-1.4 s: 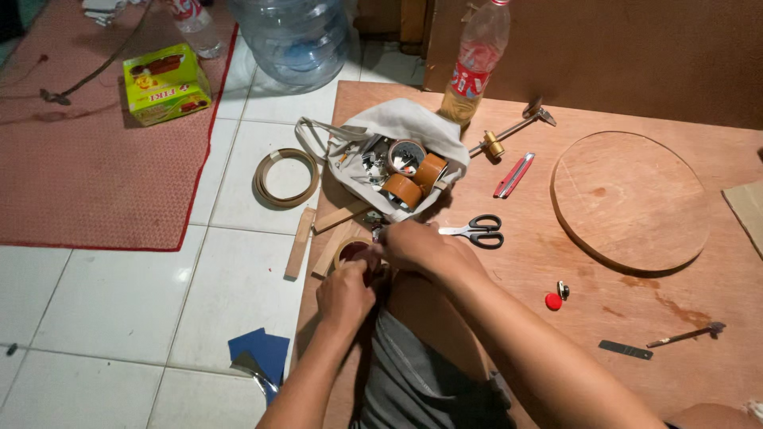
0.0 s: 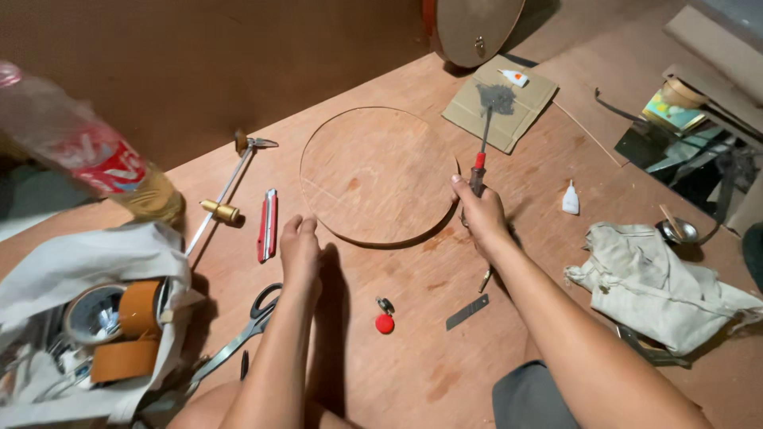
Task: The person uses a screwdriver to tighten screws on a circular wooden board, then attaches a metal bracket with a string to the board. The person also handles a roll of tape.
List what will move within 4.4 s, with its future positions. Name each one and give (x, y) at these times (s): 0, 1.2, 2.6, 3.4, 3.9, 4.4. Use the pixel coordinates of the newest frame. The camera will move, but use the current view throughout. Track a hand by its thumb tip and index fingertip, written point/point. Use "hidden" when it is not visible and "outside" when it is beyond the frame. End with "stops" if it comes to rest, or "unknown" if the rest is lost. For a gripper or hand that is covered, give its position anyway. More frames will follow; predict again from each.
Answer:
red-collared screwdriver: (480, 161) (476, 195) (421, 186) (418, 197) (422, 194) (420, 205)
left hand: (313, 218)/(299, 219) (385, 201)/(418, 202) (399, 209)/(402, 206) (382, 210)/(388, 210) (390, 209)/(392, 211) (373, 193)/(411, 195)
right hand: (455, 178)/(453, 199) (445, 213)/(459, 224) (403, 205)/(407, 207) (412, 214)/(411, 208) (415, 213)/(421, 205) (408, 215)/(408, 208)

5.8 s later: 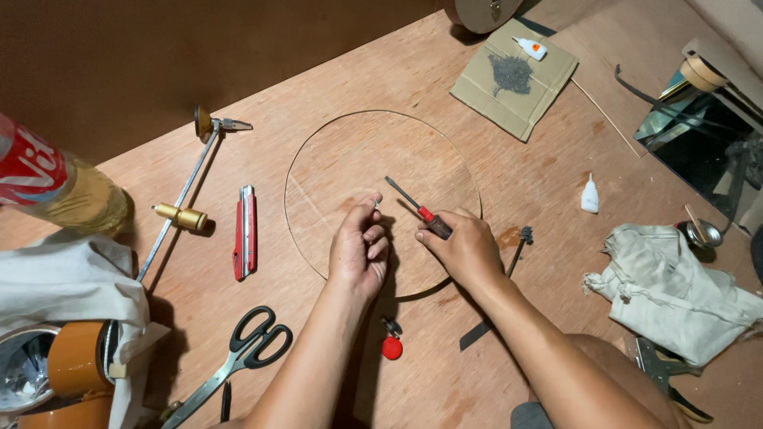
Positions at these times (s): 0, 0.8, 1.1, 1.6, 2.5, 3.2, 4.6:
red-collared screwdriver: (424, 213) (423, 218) (421, 219) (441, 212) (452, 201) (527, 259) (551, 224)
tiny screw: (377, 205) hidden hidden hidden hidden (453, 237) hidden
left hand: (374, 202)/(379, 197) (389, 243)/(391, 236) (378, 214)/(382, 213) (360, 193)/(357, 196) (377, 197)/(373, 195) (452, 231)/(457, 224) (461, 233)/(460, 234)
right hand: (423, 233)/(423, 223) (418, 238)/(421, 224) (417, 239)/(419, 226) (432, 235)/(434, 226) (441, 224)/(447, 213) (551, 286)/(545, 253) (577, 249)/(568, 230)

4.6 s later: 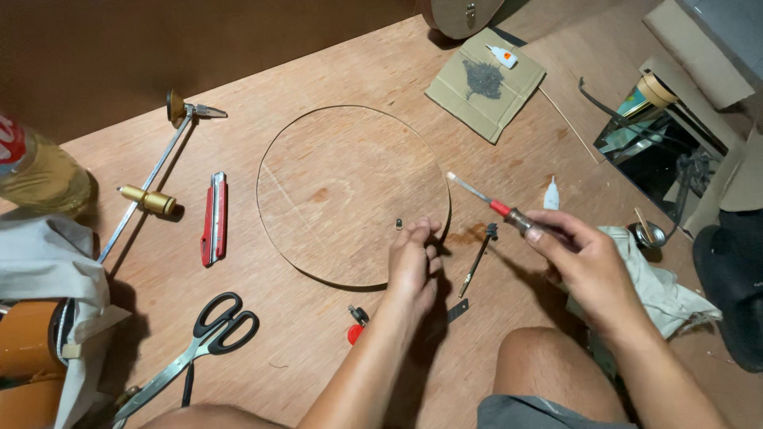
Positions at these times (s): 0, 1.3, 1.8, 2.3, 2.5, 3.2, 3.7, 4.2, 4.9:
red-collared screwdriver: (507, 212) (468, 244) (358, 190) (402, 217) (420, 226) (461, 249) (466, 237) (474, 244) (454, 233)
tiny screw: hidden hidden hidden hidden hidden (399, 221) (402, 200) (410, 215) (406, 218)
left hand: (426, 223)/(425, 224) (419, 234)/(435, 225) (330, 174)/(338, 174) (358, 183)/(367, 184) (397, 202)/(406, 204) (390, 200)/(396, 205) (398, 196)/(405, 192) (407, 207)/(414, 204) (414, 226)/(421, 217)
right hand: (528, 235)/(522, 219) (476, 263)/(484, 235) (446, 246)/(451, 234) (433, 247)/(433, 229) (432, 240)/(428, 233) (479, 266)/(480, 244) (485, 250)/(484, 234) (487, 262)/(492, 237) (471, 251)/(463, 232)

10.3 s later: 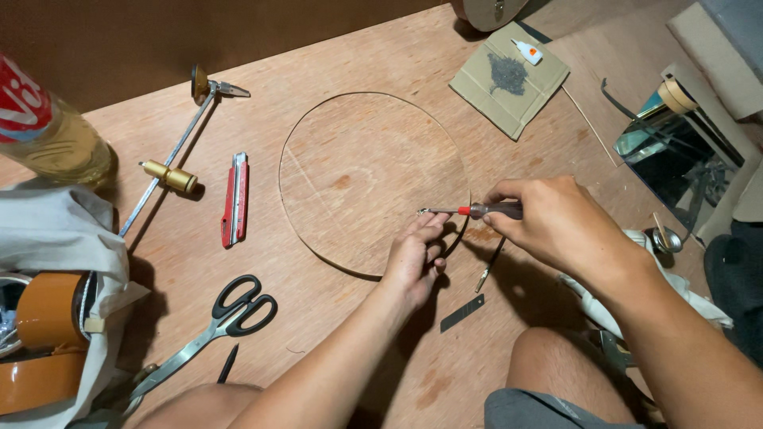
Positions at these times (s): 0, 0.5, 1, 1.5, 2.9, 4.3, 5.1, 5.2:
left hand: (441, 228)/(434, 215) (443, 227)/(439, 208) (440, 227)/(432, 214) (439, 231)/(432, 218) (406, 232)/(410, 230) (415, 238)/(416, 232) stops
right hand: (497, 215)/(489, 208) (495, 214)/(491, 207) (490, 213)/(483, 208) (485, 209)/(475, 203) (461, 177)/(493, 199) (478, 191)/(480, 208) (513, 226)/(480, 228) (494, 223)/(471, 216)

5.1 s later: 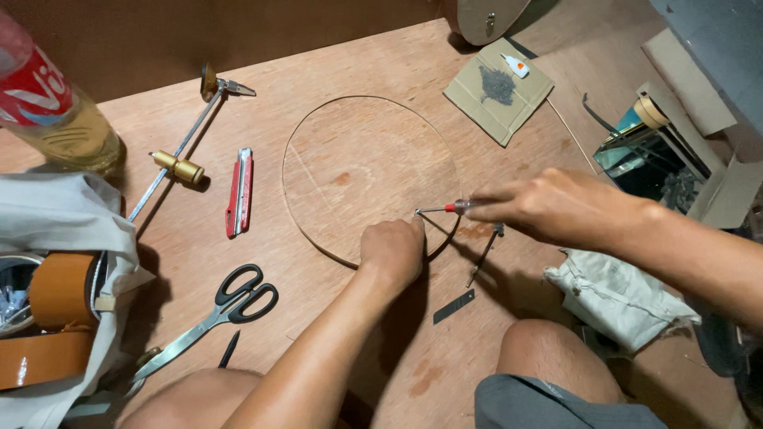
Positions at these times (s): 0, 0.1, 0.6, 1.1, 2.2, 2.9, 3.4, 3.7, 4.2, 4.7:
red-collared screwdriver: (459, 207) (457, 207) (460, 208) (460, 209) (456, 204) (436, 196) (432, 183) (464, 180) (464, 188) (461, 189)
left hand: (412, 235)/(413, 228) (410, 236)/(411, 229) (412, 236)/(412, 228) (415, 235)/(413, 231) (412, 237)/(415, 225) (416, 233)/(417, 224) (413, 234)/(415, 226) (413, 211)/(412, 204) (411, 216)/(411, 215) (411, 216)/(409, 217)
right hand: (503, 219)/(473, 221) (485, 216)/(464, 210) (483, 219)/(461, 212) (503, 217)/(474, 222) (480, 209)/(460, 200) (476, 213)/(468, 191) (447, 207)/(445, 180) (497, 190)/(489, 166) (496, 187)/(477, 179) (492, 190)/(476, 180)

